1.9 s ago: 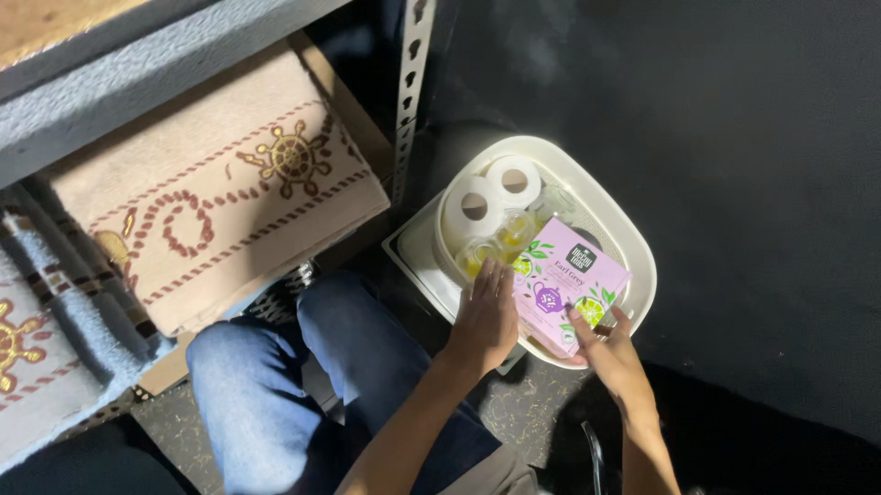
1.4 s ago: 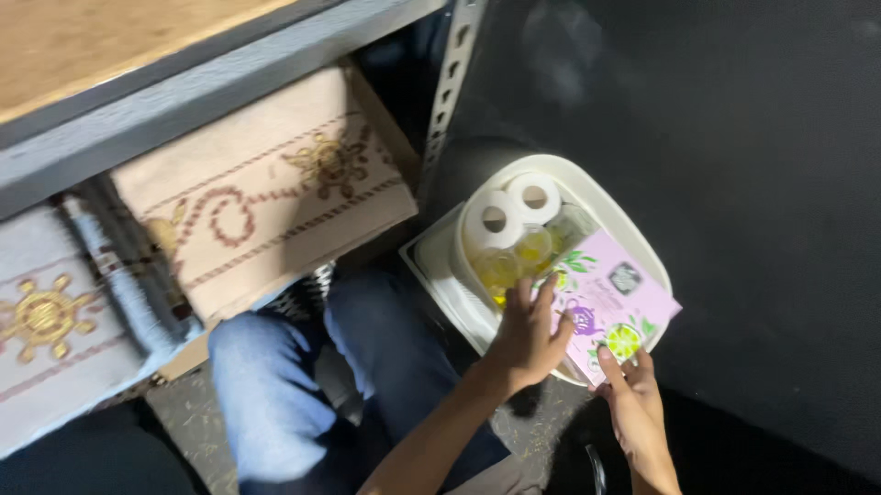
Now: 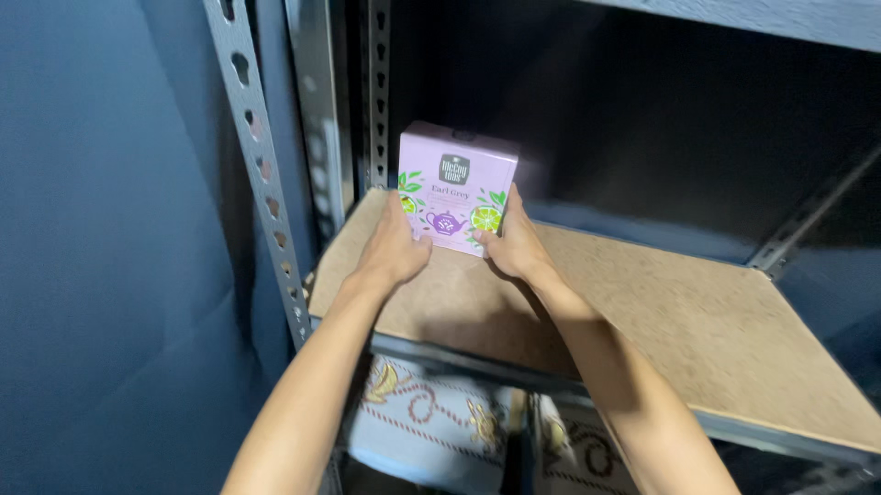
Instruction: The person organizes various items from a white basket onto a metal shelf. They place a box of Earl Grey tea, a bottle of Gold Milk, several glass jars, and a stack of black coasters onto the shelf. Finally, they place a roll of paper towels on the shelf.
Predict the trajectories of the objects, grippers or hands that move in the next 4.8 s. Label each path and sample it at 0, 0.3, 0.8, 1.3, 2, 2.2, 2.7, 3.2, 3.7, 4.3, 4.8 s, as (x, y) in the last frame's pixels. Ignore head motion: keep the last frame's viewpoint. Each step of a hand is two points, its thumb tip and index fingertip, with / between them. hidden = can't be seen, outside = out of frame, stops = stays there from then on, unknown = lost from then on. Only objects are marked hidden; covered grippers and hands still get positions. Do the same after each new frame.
purple Earl Grey tea box: (454, 190) (441, 164) (439, 161) (433, 157) (430, 159) (435, 160) (417, 166) stops
left hand: (434, 234)/(405, 186) (410, 225)/(381, 178) (404, 220)/(396, 208) (403, 219)/(390, 200) (403, 221)/(392, 201) (409, 221)/(397, 202) (594, 412)/(583, 408) outside outside outside outside
right hand: (463, 234)/(507, 179) (448, 222)/(479, 189) (451, 220)/(474, 195) (459, 220)/(477, 193) (460, 219)/(475, 196) (465, 220)/(480, 199) (601, 434)/(594, 418) outside outside outside outside

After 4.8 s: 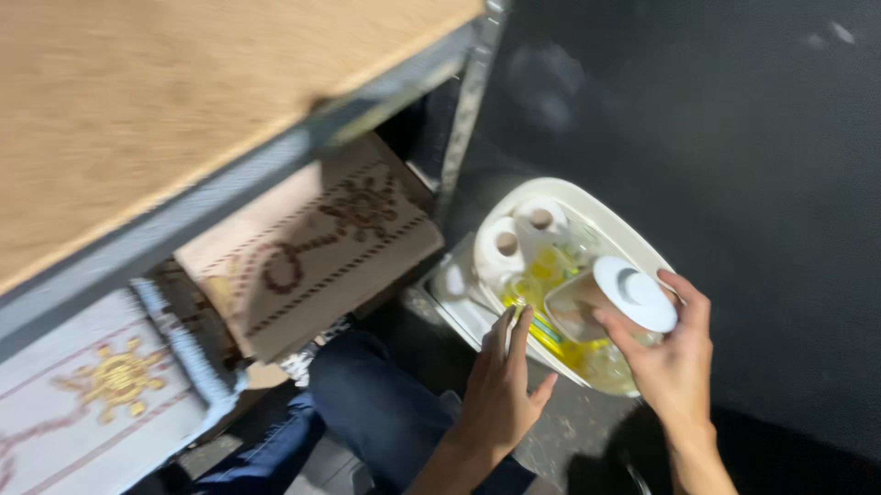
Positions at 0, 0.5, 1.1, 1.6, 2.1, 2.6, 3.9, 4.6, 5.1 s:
orange Gold Milk bottle: (606, 301) hidden outside outside outside outside outside stops
left hand: (553, 378)/(527, 310) (132, 410)/outside outside outside outside outside (212, 356)/(212, 322) (520, 333)/(522, 299) (513, 320)/(511, 280)

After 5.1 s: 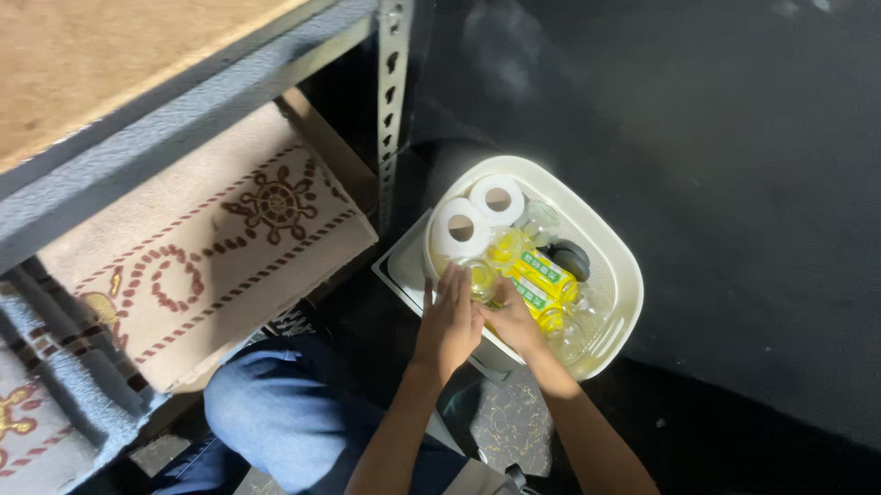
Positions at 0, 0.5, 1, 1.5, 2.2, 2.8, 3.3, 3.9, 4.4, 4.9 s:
round clear glass jar: (480, 281) (490, 293) outside hidden hidden hidden hidden hidden hidden outside
left hand: (472, 311)/(469, 270) (474, 353)/(478, 302) outside unknown
right hand: (465, 299)/(485, 280) (497, 310)/(526, 276) outside/(98, 373) unknown

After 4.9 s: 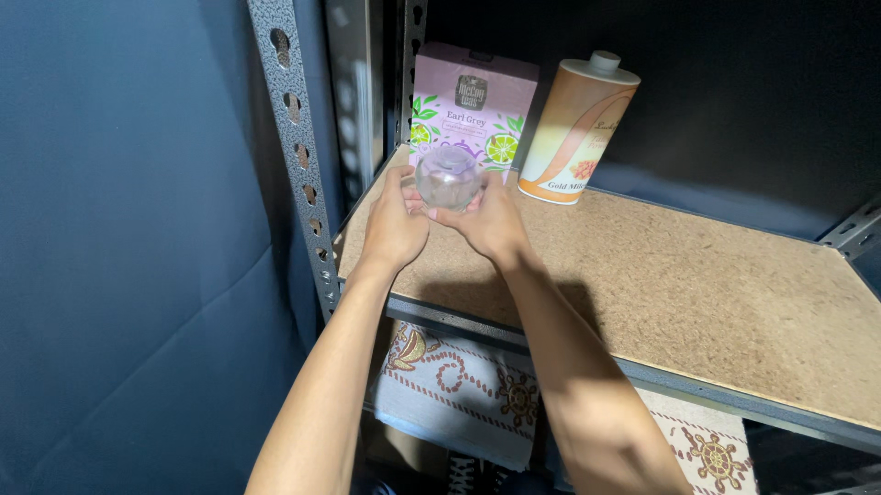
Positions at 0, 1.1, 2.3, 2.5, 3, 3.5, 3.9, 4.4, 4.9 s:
round clear glass jar: hidden hidden hidden outside outside outside outside (692, 401) (518, 205)
left hand: (417, 211)/(415, 170) (420, 214)/(415, 174) outside outside outside outside outside (641, 455)/(619, 368) (493, 236)/(477, 184)
right hand: (426, 216)/(471, 185) (439, 223)/(467, 211) outside outside outside outside outside (656, 466)/(722, 367) (493, 224)/(533, 179)

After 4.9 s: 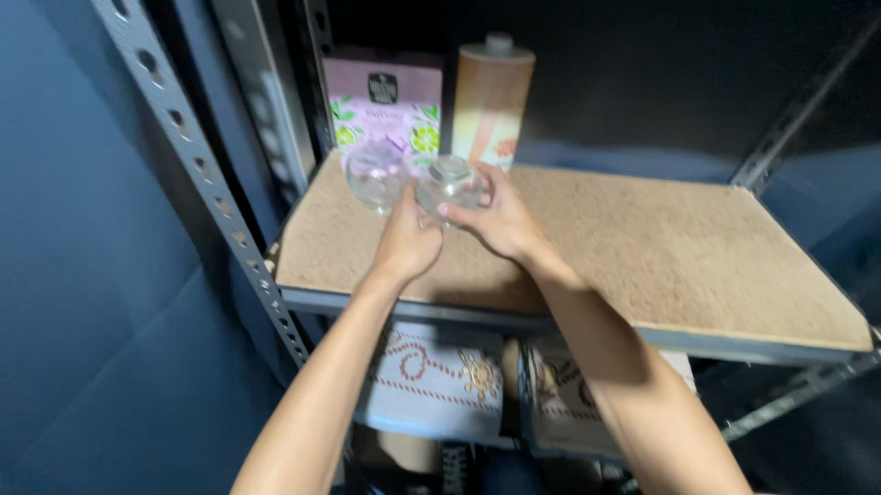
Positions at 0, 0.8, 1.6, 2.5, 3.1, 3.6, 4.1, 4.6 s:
round clear glass jar: hidden hidden hidden hidden outside outside outside (570, 445)
left hand: (436, 224)/(416, 178) (455, 228)/(424, 175) (455, 224)/(427, 174) (549, 376)/(560, 372) outside outside outside (580, 490)/(559, 411)
right hand: (433, 213)/(468, 166) (459, 218)/(483, 177) (452, 213)/(481, 175) (580, 390)/(585, 357) outside outside outside (594, 489)/(589, 436)

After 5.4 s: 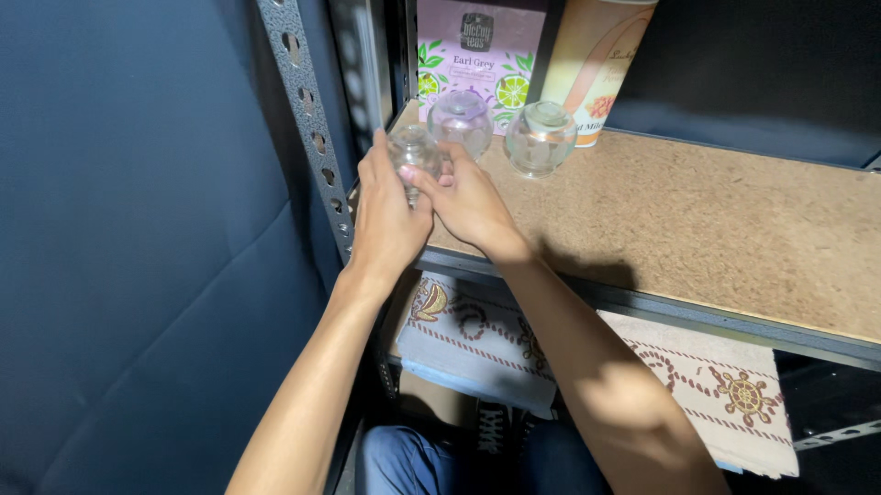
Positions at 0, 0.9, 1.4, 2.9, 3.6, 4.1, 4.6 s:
round clear glass jar: (412, 158) (400, 153) (401, 152) hidden hidden hidden (431, 157)
round clear glass jar: outside outside outside outside outside outside (658, 377)
left hand: (426, 192)/(380, 131) (416, 197)/(365, 139) (417, 197)/(359, 144) outside outside outside (628, 417)/(627, 371)
right hand: (401, 170)/(432, 148) (412, 192)/(437, 153) (417, 190)/(437, 152) outside outside outside (628, 428)/(663, 367)

